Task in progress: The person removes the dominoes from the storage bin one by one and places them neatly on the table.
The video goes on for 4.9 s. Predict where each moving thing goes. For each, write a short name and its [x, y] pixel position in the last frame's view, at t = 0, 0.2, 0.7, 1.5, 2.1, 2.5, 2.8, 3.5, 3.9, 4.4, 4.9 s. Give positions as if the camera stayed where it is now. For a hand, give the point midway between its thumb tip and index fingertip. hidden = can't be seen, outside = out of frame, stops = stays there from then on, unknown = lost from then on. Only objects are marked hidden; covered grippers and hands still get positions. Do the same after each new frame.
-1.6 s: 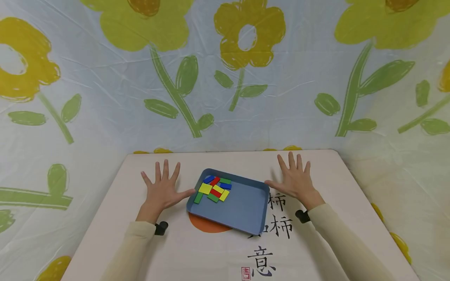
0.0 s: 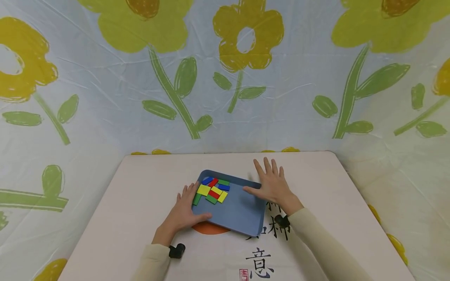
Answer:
right hand: [250, 175] [247, 175] [237, 176] [224, 178] [224, 192] [225, 198] stops

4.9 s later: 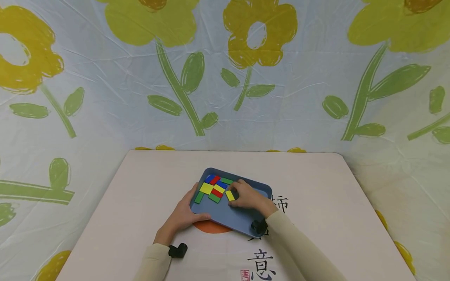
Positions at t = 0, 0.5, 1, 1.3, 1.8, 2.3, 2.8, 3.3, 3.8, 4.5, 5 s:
yellow domino: [230, 195] [235, 188] [247, 178] [257, 175] [274, 175] [278, 182] [278, 184] stops
right hand: [228, 198] [234, 190] [246, 180] [256, 177] [274, 177] [278, 183] [278, 186] [277, 187] [277, 187] [278, 186] [278, 177]

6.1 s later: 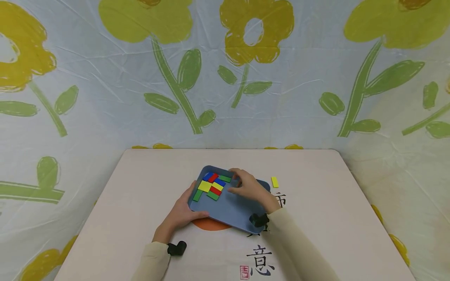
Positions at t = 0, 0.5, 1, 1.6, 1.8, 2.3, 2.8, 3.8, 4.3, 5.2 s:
red domino: [216, 190] [216, 190] [215, 191] [215, 194] [215, 194] [217, 198] [217, 198] [226, 187] [236, 177] [269, 169]
right hand: [229, 181] [220, 189] [218, 190] [214, 195] [213, 196] [215, 201] [216, 201] [225, 190] [236, 179] [269, 170]

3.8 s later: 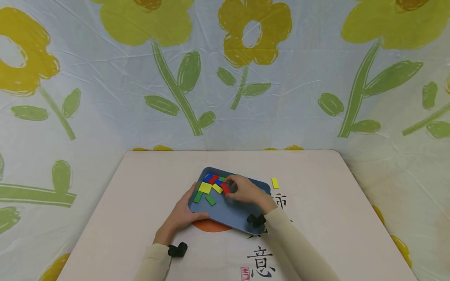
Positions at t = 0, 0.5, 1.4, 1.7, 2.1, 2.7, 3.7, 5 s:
red domino: [226, 188] [236, 178] [268, 169] [276, 171] [281, 179] [281, 183] [280, 183] hidden
right hand: [225, 190] [236, 180] [269, 171] [277, 173] [283, 181] [282, 185] [282, 185] [261, 169]

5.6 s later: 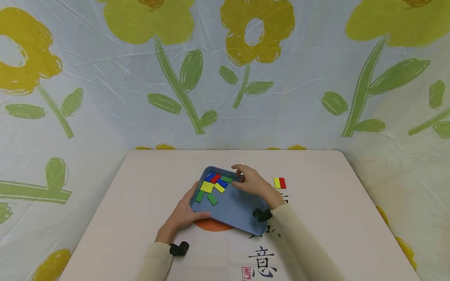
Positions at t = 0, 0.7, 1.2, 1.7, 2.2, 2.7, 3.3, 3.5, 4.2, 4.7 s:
yellow domino: [219, 187] [219, 187] [220, 192] [220, 192] [220, 192] [220, 193] [222, 190] [223, 189] [238, 178] [256, 166]
right hand: [232, 177] [218, 189] [220, 194] [219, 194] [219, 195] [219, 195] [220, 192] [222, 192] [238, 181] [257, 169]

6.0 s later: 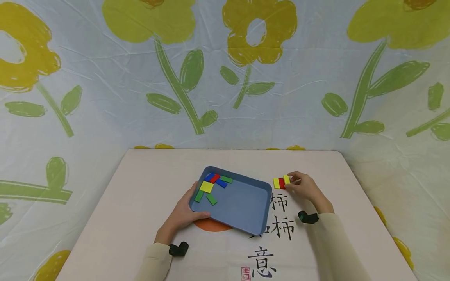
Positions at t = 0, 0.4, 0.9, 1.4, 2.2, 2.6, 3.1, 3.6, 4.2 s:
right hand: [287, 181] [289, 183] [289, 185] [289, 186] [288, 177] [271, 174] [238, 181] [217, 196] [215, 205]

